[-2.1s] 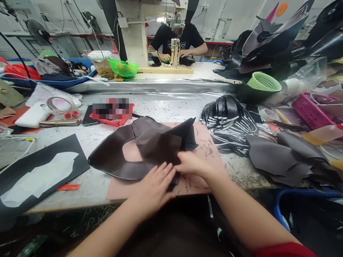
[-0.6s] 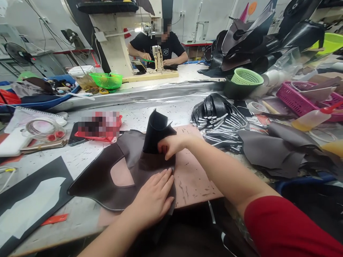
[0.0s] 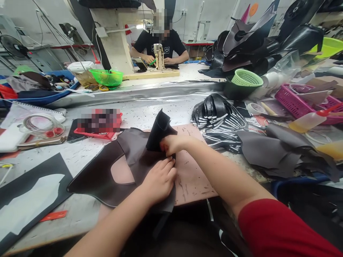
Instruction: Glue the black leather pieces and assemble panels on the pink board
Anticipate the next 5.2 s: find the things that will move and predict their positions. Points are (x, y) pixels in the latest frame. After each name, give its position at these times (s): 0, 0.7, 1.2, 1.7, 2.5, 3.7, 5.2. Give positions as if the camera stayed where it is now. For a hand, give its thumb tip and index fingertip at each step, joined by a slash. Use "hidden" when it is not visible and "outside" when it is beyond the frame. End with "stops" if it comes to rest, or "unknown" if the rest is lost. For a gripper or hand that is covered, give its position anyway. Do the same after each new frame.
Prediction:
dark leather boot upper: (137, 163) (138, 162) (137, 164) (139, 174) (139, 181) (138, 185) (140, 190)
left hand: (172, 175)/(174, 172) (176, 177)/(180, 164) (166, 200)/(164, 179) (134, 181)/(139, 169) (130, 193)/(136, 174) (127, 190)/(135, 185) (134, 209)/(140, 188)
right hand: (169, 156)/(163, 154) (169, 147)/(164, 143) (165, 169)/(159, 163) (149, 200)/(145, 180) (143, 207)/(140, 187) (147, 198)/(138, 187) (153, 198)/(141, 186)

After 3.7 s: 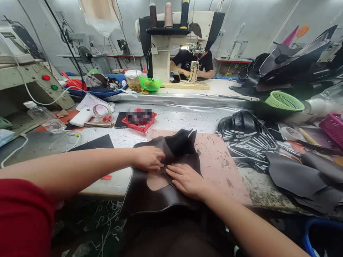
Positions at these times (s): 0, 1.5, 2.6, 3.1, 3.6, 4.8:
dark leather boot upper: (166, 168) (167, 173) (167, 178) (165, 178) (165, 177) (168, 178)
left hand: (159, 169)/(163, 169) (160, 186)/(166, 173) (150, 178)/(156, 167) (158, 183)/(160, 167) (156, 177)/(165, 169) (162, 189)/(165, 191)
right hand: (173, 181)/(166, 171) (177, 182)/(168, 170) (175, 177)/(176, 161) (173, 181)/(170, 165) (169, 185)/(164, 178) (178, 187)/(175, 190)

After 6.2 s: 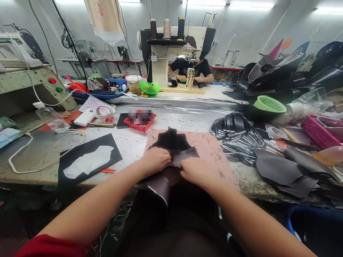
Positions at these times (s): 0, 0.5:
left hand: (169, 161)/(169, 162) (166, 170)/(170, 159)
right hand: (181, 169)/(182, 170) (182, 167)/(179, 158)

